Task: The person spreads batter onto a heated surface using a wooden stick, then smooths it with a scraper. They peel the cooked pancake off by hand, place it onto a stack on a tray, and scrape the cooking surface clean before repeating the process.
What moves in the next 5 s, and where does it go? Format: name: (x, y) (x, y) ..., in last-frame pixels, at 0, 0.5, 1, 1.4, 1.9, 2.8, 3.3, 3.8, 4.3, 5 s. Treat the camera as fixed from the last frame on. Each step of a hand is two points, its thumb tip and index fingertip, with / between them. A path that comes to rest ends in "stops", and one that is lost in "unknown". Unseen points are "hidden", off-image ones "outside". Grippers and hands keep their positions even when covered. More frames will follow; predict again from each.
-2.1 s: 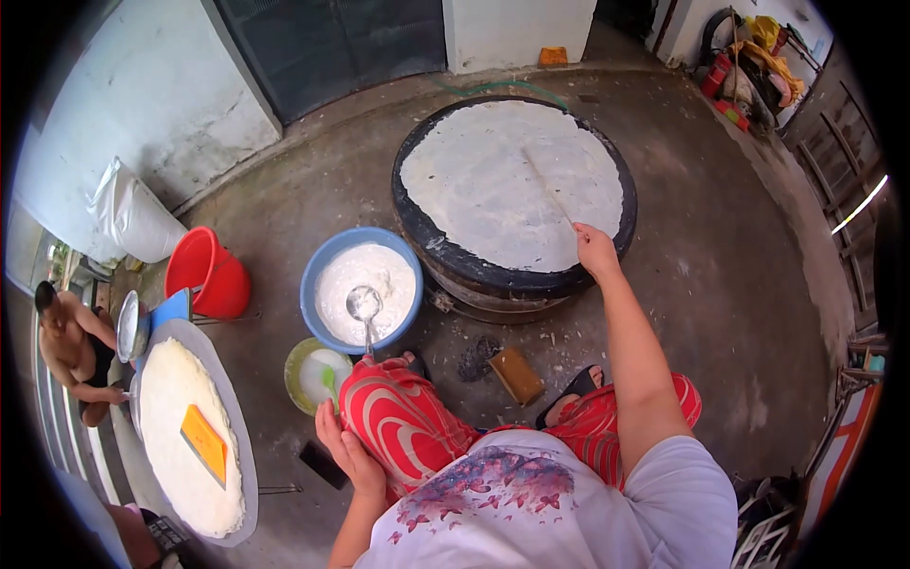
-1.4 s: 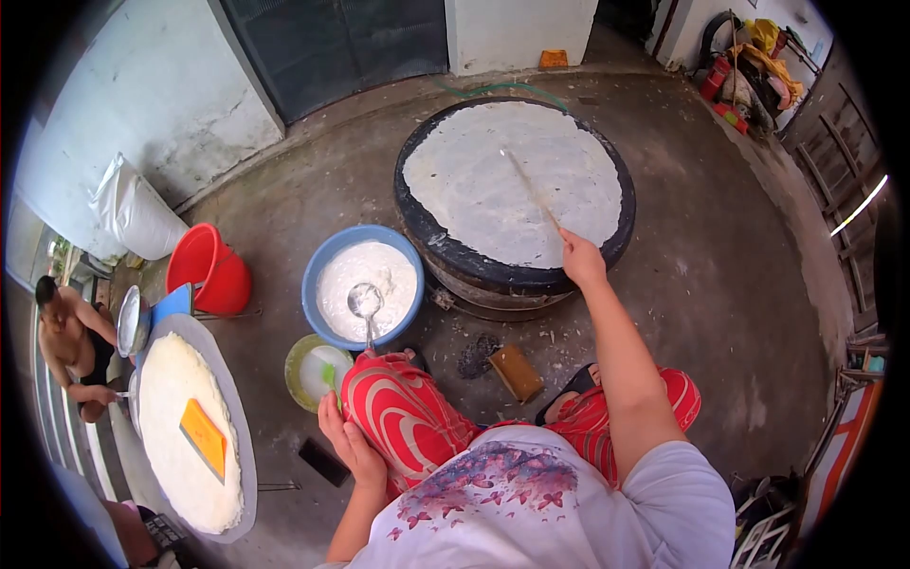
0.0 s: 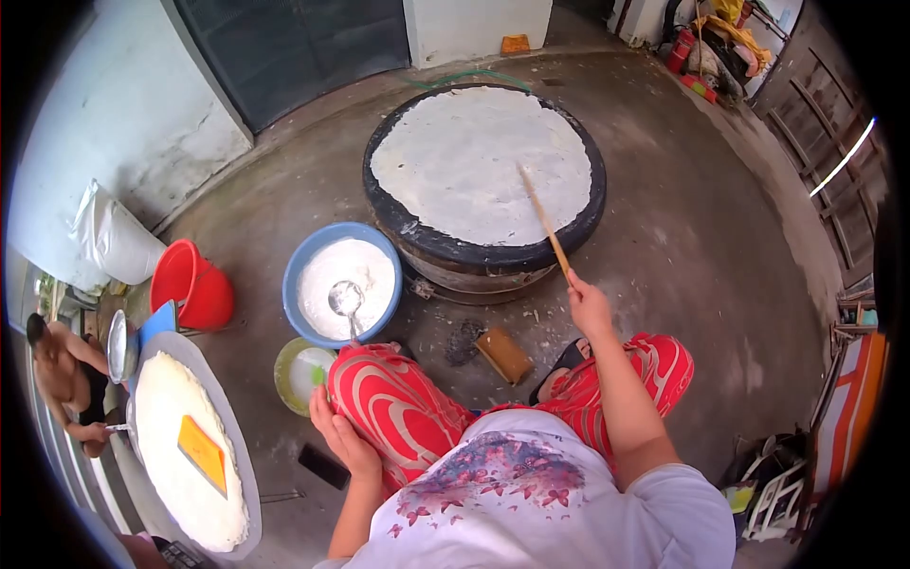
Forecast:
long wooden spreading stick: (545, 222) (497, 226) (564, 177) (589, 209) (445, 226) (333, 360) (359, 271) (367, 277) stops
orange scraper with metal edge: (202, 454) (202, 454) (202, 454) (202, 454) (202, 454) (202, 454) (202, 454) (196, 444) (168, 452) (445, 249)
right hand: (572, 288)/(571, 272) (540, 283)/(535, 269) (581, 220)/(578, 213) (603, 235)/(596, 226) (502, 290)/(494, 259) (360, 350)/(358, 341) (410, 308)/(394, 287) (442, 354)/(438, 338) (458, 354)/(454, 343) (482, 262)/(488, 245)

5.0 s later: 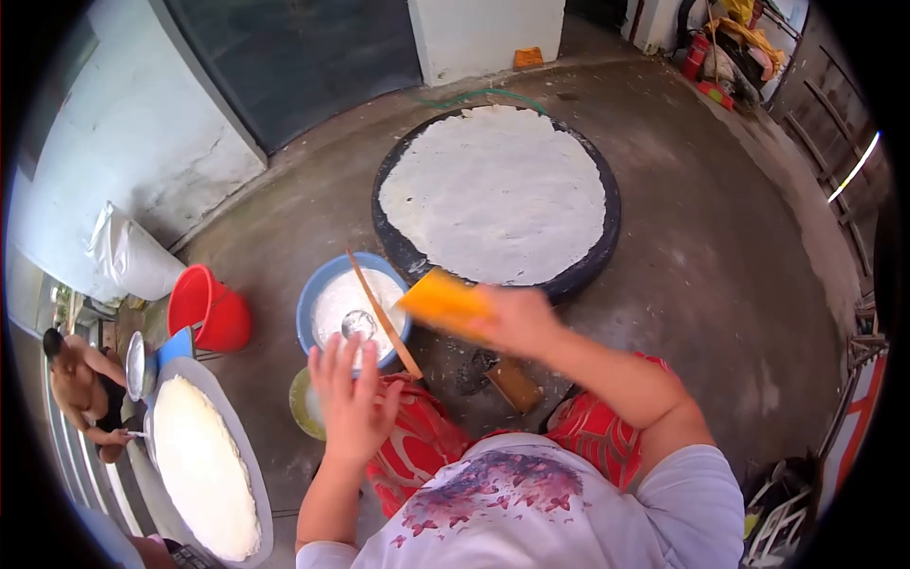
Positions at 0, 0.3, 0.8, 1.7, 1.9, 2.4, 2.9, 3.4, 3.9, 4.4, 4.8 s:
orange scraper with metal edge: (445, 303) (637, 223) (601, 145) (376, 154) (381, 246) (514, 260) (590, 263) (497, 361) (494, 351) stops
large thin white pancake: (493, 195) (493, 195) (493, 195) (493, 195) (493, 195) (493, 195) (493, 195) (495, 193) (499, 178) (502, 181) (477, 237)
left hand: (385, 388)/(376, 353) (359, 403)/(339, 373) (376, 360)/(355, 336) (360, 341)/(341, 330) (358, 353)/(340, 341) (362, 390)/(346, 368) (372, 387)/(357, 364) (459, 284)/(475, 250) (481, 224)/(484, 220) (478, 239)/(487, 223) (410, 271)/(383, 278)
right hand: (482, 317)/(488, 298) (638, 221)/(653, 209) (611, 145)/(623, 128) (391, 136)/(370, 131) (377, 228)/(367, 231) (545, 263)/(547, 252) (592, 269)/(608, 265) (514, 370)/(517, 351) (513, 372)/(514, 356) (512, 370)/(514, 363) (512, 370)/(510, 353)

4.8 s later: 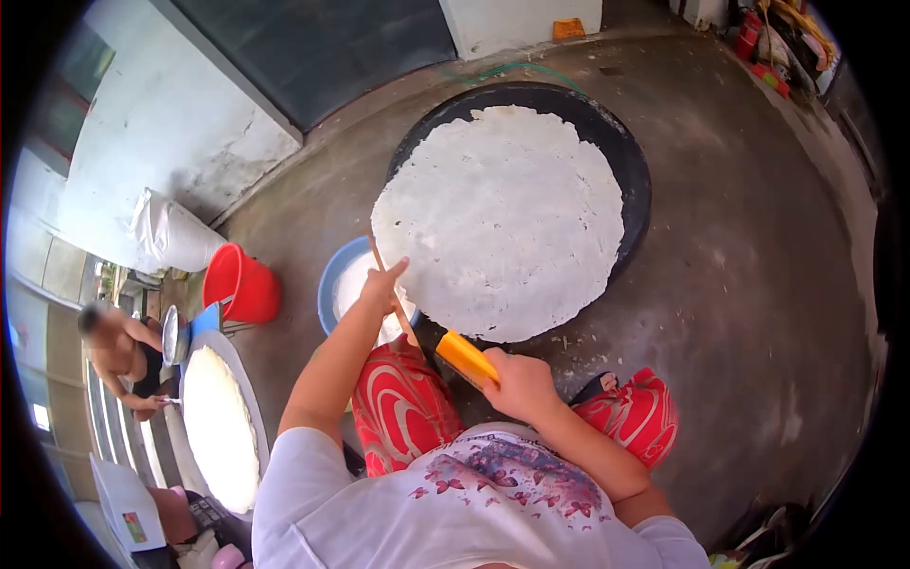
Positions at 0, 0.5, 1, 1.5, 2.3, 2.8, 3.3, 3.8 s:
orange scraper with metal edge: (468, 360) (480, 351) (303, 232) (182, 418) (286, 391) (236, 403) (215, 409) (222, 410)
large thin white pancake: (498, 223) (400, 193) (255, 230) (162, 408) (233, 436) stops
left hand: (412, 263)/(390, 266) (297, 146)/(297, 142) (125, 278)/(125, 272) (132, 471)/(122, 463) (241, 506)/(237, 499) (266, 468)/(248, 448) (224, 419)/(224, 418) (241, 448)/(239, 442)
right hand: (491, 380)/(492, 362) (498, 282)/(505, 252) (248, 165)/(249, 146) (142, 381)/(138, 378) (250, 355)/(243, 340) (235, 397)/(236, 395) (265, 365)/(271, 355) (432, 329)/(437, 327)

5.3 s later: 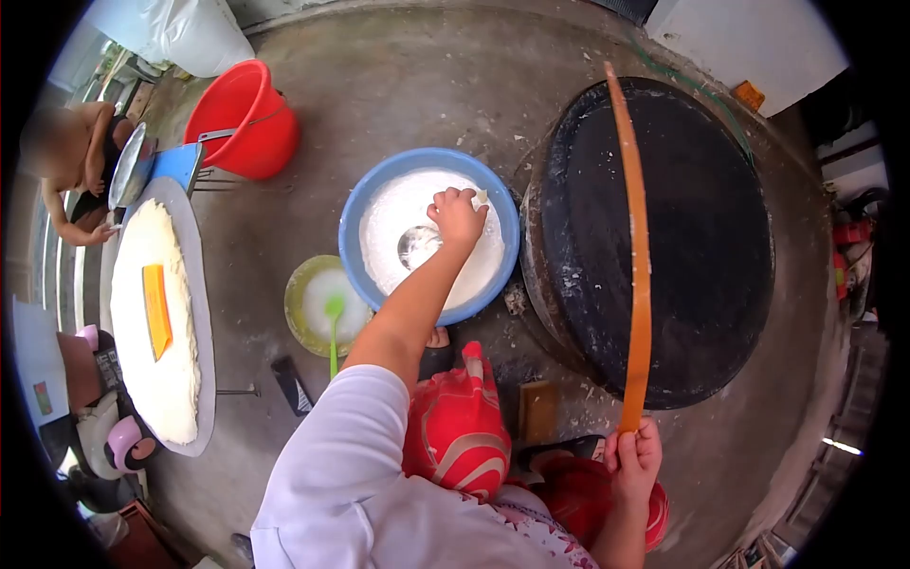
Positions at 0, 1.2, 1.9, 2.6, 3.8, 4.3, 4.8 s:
long wooden spreading stick: (640, 249) (577, 273) (342, 405) (251, 369) (219, 376) (254, 379) (264, 382)
left hand: (484, 211)/(473, 196) (376, 236)/(376, 236) outside (331, 379)/(338, 380) (312, 377)/(313, 379) stops
right hand: (625, 432)/(623, 428) (609, 430)/(607, 428) (549, 421)/(547, 414) (392, 337)/(391, 316) (398, 344)/(389, 328) (415, 349)/(405, 333) (415, 353)/(405, 341)

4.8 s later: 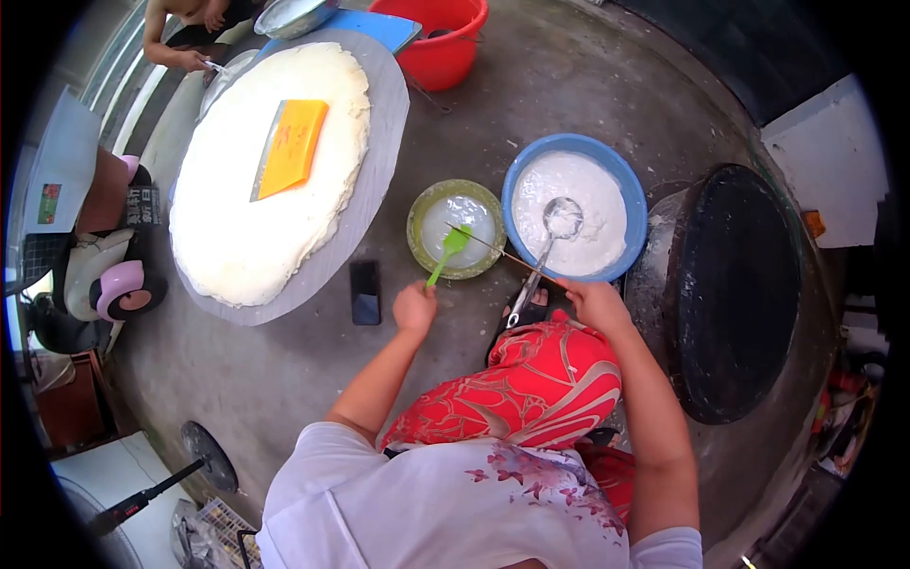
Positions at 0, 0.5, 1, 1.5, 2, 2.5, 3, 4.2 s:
long wooden spreading stick: (512, 257) (523, 253) (569, 266) (653, 288) (730, 288) (712, 284) (732, 303) (704, 326)
green spatula: (446, 253) (458, 259) (463, 253) (505, 232) (680, 218) (665, 172) (613, 226) (543, 283)
left hand: (433, 288)/(427, 289) (440, 288)/(440, 293) (447, 280)/(450, 284) (446, 258)/(436, 253) (603, 183)/(607, 180) (603, 139)/(596, 139) (520, 211)/(514, 210) (464, 265)/(469, 265)
right hand: (568, 295)/(559, 283) (571, 293)/(564, 277) (624, 344)/(625, 326) (671, 399)/(678, 380) (714, 409)/(728, 391) (710, 412)/(725, 393) (711, 435)/(728, 416) (693, 434)/(709, 415)

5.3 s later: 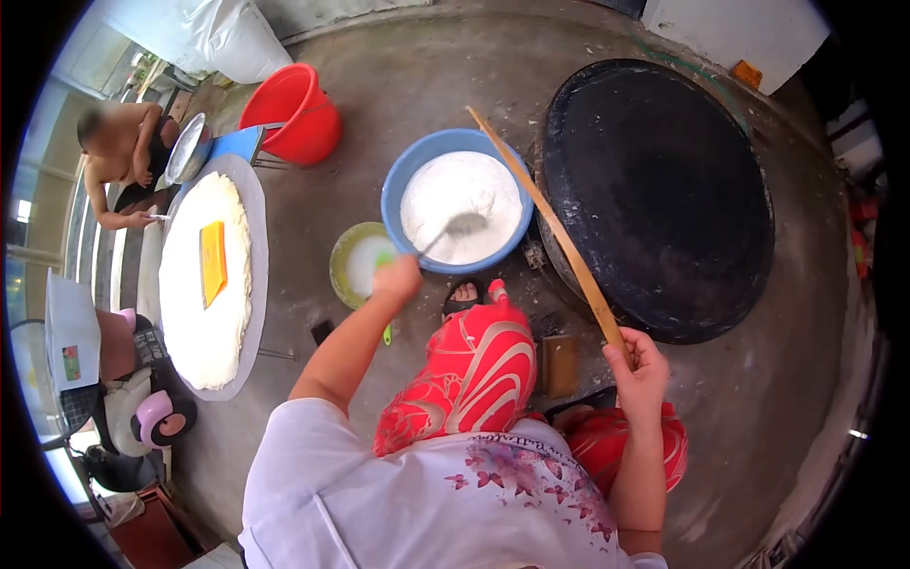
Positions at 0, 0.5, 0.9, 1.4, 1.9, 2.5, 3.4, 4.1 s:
long wooden spreading stick: (559, 230) (548, 237) (549, 231) (557, 220) (575, 199) (681, 214) (648, 187) (652, 146)
metal ladle: (454, 230) (454, 227) (454, 221) (480, 220) (413, 153) (548, 70) (573, 119) (577, 25)
left hand: (417, 266)/(413, 267) (420, 263)/(416, 267) (410, 259)/(408, 263) (445, 259)/(457, 268) (367, 250)/(388, 254) (525, 156)/(540, 162) (582, 175)/(589, 175) (572, 87)/(613, 82)
right hand: (610, 350)/(618, 331) (602, 355)/(610, 341) (603, 351)/(612, 337) (605, 343)/(614, 329) (614, 349)/(617, 340) (705, 338)/(718, 302) (681, 276)/(686, 243) (670, 232)/(675, 199)

